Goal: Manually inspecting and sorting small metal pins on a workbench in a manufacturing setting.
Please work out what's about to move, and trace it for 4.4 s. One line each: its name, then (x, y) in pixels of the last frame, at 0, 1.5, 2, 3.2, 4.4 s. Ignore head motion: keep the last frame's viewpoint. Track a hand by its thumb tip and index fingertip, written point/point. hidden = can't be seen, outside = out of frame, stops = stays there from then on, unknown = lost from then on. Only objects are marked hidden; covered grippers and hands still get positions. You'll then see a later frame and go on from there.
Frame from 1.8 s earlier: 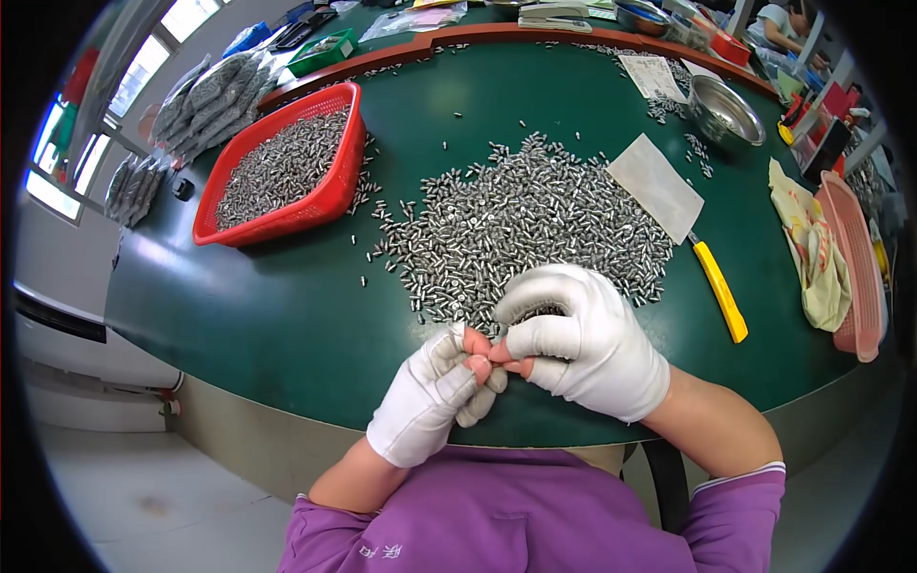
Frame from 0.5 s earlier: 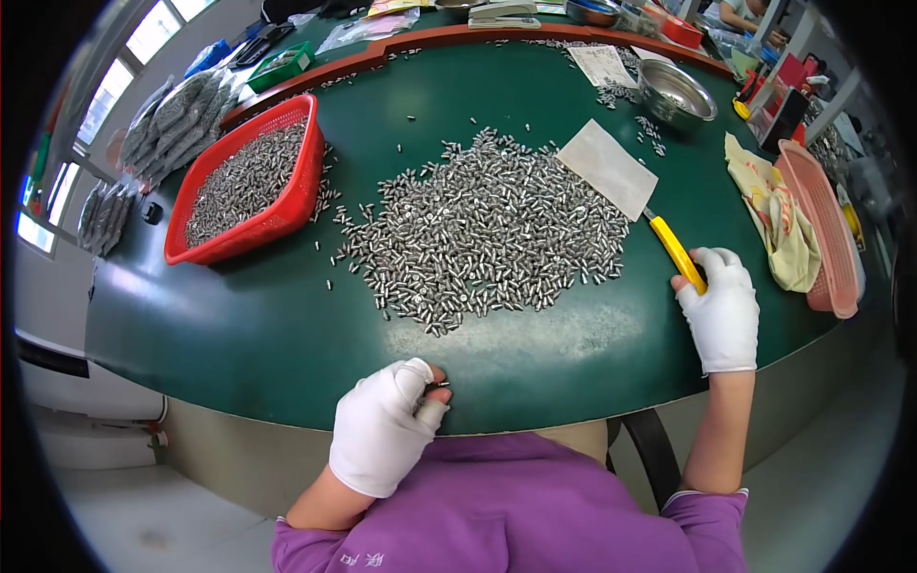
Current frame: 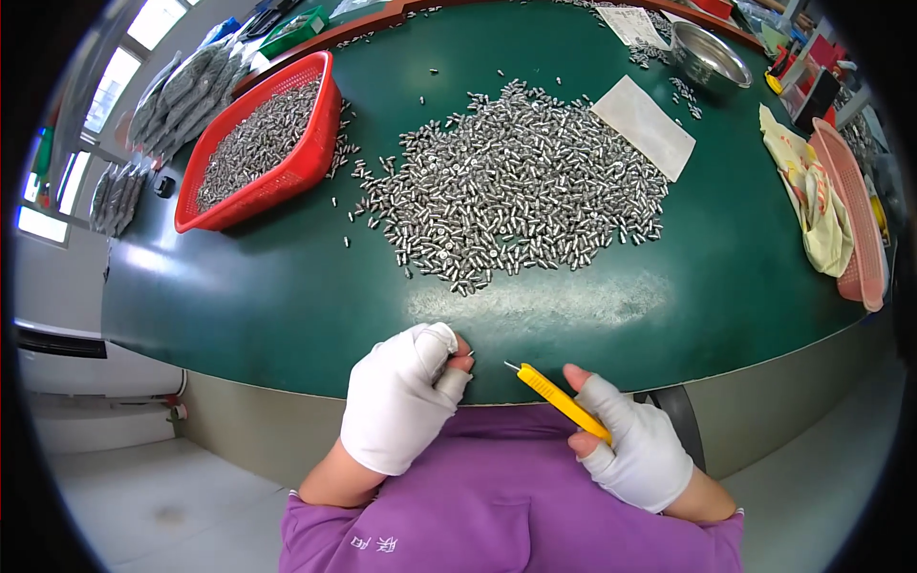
yellow utility knife: (565, 403) (721, 241) (713, 241) stops
handful of small metal pins: (470, 354) (426, 338) (444, 305) (467, 304) (472, 309)
left hand: (462, 363)/(453, 360) (433, 338)/(422, 325) (436, 299)/(450, 288) (463, 294)/(475, 302) (474, 300)/(483, 303)
right hand: (565, 441)/(571, 366) (722, 288)/(717, 227) (552, 276)/(554, 262) (524, 273)/(518, 259) (503, 305)/(500, 285)

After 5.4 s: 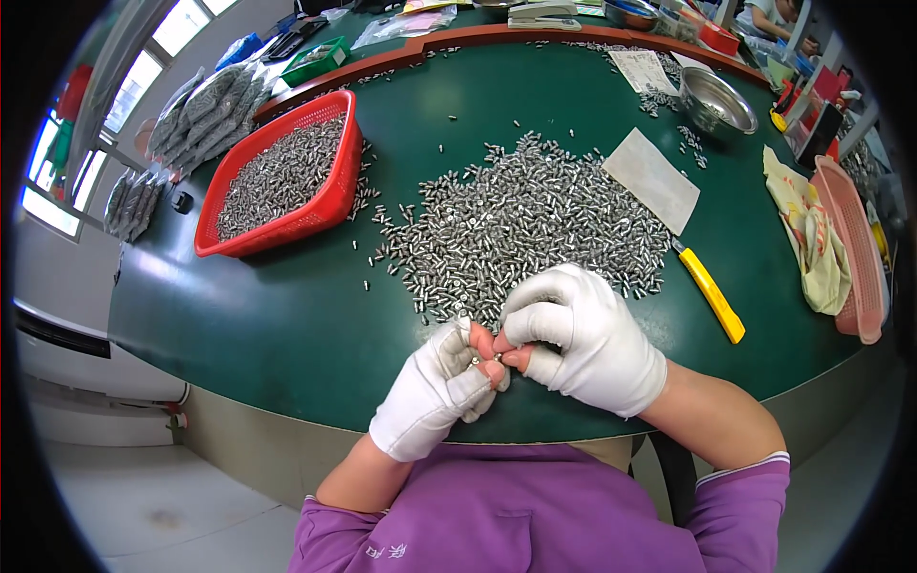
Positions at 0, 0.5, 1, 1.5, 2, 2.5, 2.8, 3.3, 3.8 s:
left hand: (500, 363)/(486, 352) (492, 353)/(487, 350) (473, 342)/(486, 349) (481, 351)/(493, 337) (490, 350)/(488, 353) (478, 347)/(489, 347) (478, 353)/(488, 338) (490, 352)/(496, 355) (459, 341)/(484, 346)
right hand: (513, 360)/(511, 341) (514, 356)/(513, 338) (534, 322)/(533, 312) (529, 332)/(532, 319) (512, 360)/(514, 336) (535, 324)/(532, 312) (530, 331)/(530, 316) (510, 359)/(511, 335) (522, 334)/(514, 318)

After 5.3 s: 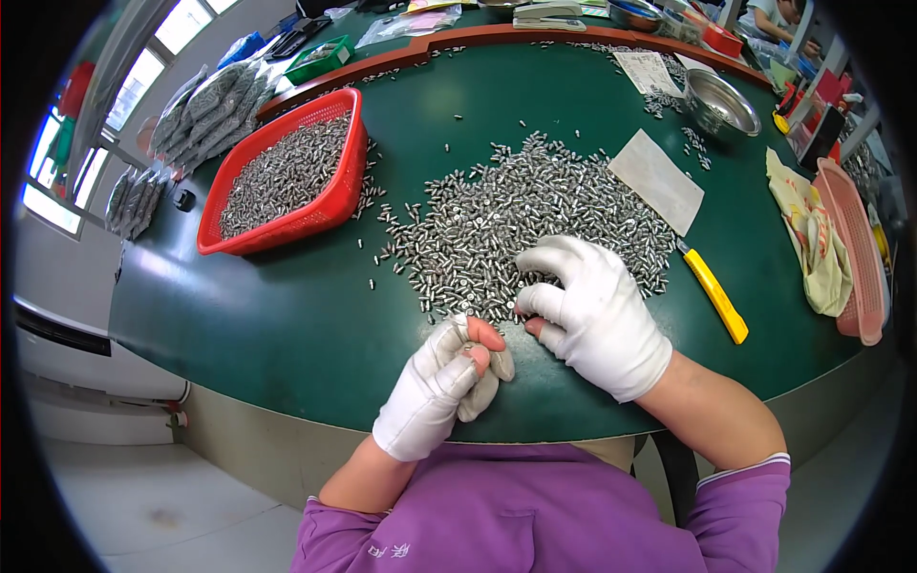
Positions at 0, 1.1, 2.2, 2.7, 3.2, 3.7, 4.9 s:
handful of small metal pins: (477, 350) (488, 356) (460, 351) (477, 349) (485, 350) (452, 339) (477, 352)
left hand: (479, 344)/(496, 344) (490, 352)/(499, 358) (446, 337)/(463, 331) (493, 349)/(503, 338) (482, 343)/(495, 344) (452, 339)/(468, 329) (483, 346)/(491, 350)
right hand: (536, 325)/(533, 307) (520, 346)/(522, 319) (531, 339)/(524, 329) (516, 353)/(517, 332) (517, 358)/(517, 338) (516, 345)/(512, 330) (517, 345)/(519, 320)

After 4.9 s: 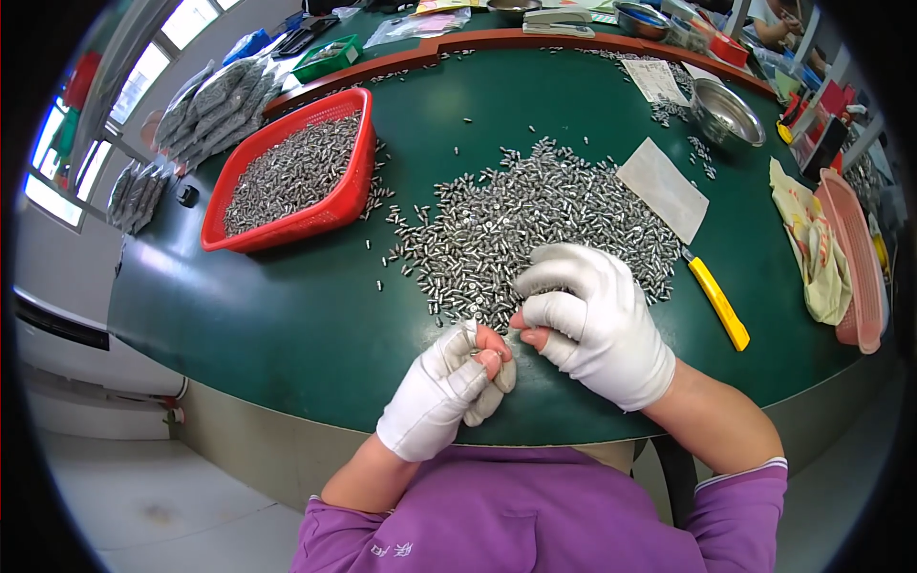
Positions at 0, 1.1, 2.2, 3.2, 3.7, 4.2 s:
handful of small metal pins: (486, 355) (489, 355) (485, 357) (434, 306) hidden hidden
small metal pin: hidden hidden hidden (532, 337) (528, 327) (512, 367)
left hand: (492, 349)/(499, 354) (494, 349)/(502, 349) (504, 355)/(507, 347) (409, 285)/(426, 281) (260, 172)/(257, 148) (512, 372)/(503, 360)
right hand: (525, 348)/(529, 324) (523, 348)/(530, 326) (513, 373)/(518, 343) (541, 337)/(548, 322) (538, 328)/(546, 316) (520, 375)/(533, 352)

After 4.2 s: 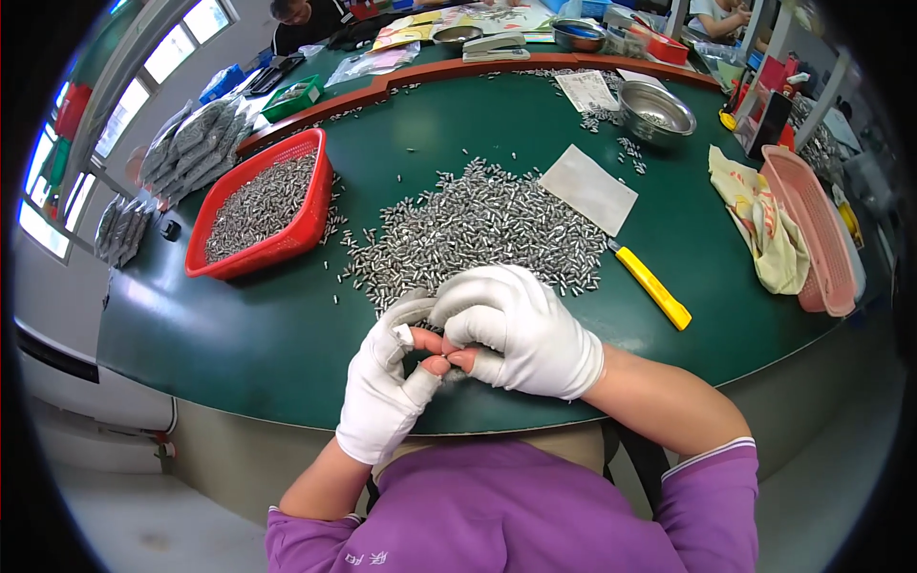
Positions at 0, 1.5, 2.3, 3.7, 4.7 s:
yellow utility knife: (652, 284) (490, 422) (498, 409) (638, 261) (638, 261)
small metal pin: (446, 357) (445, 393) (445, 394) hidden hidden
handful of small metal pins: hidden hidden hidden (444, 354) (427, 346)
left hand: (449, 364)/(440, 353) (433, 400)/(420, 391) (431, 397)/(415, 392) (442, 352)/(449, 347) (425, 344)/(442, 336)
right hand: (451, 363)/(456, 339) (517, 457)/(482, 406) (538, 437)/(500, 387) (456, 355)/(453, 334) (483, 315)/(478, 305)

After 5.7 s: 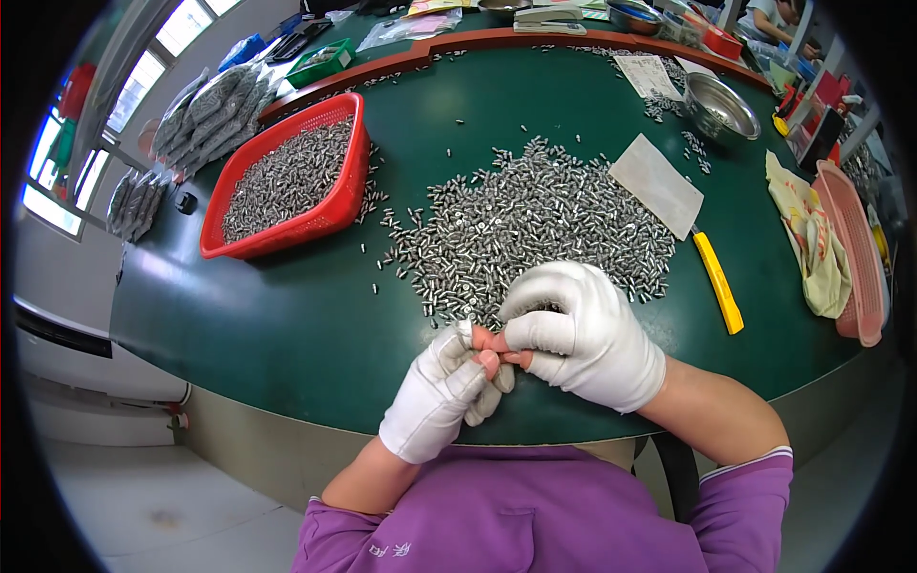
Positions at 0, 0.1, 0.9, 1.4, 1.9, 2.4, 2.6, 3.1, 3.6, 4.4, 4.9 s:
handful of small metal pins: (494, 355) (492, 354) (493, 357) (485, 355) (479, 353) (491, 357) (487, 351) (484, 349) (483, 354) (484, 351) (476, 347)
left hand: (491, 346)/(495, 350) (488, 348)/(495, 352) (497, 351)/(503, 348) (478, 349)/(488, 345) (482, 350)/(496, 336) (494, 347)/(499, 348) (482, 340)/(492, 347) (478, 344)/(492, 339) (489, 347)/(499, 335) (478, 341)/(490, 348) (471, 340)/(483, 341)
right hand: (515, 358)/(513, 339) (521, 342)/(521, 326) (511, 355)/(511, 330) (508, 359)/(513, 337) (537, 312)/(539, 302) (513, 351)/(512, 327) (517, 349)/(515, 326) (538, 309)/(537, 296) (512, 346)/(517, 324) (519, 340)/(516, 326) (525, 325)/(522, 312)

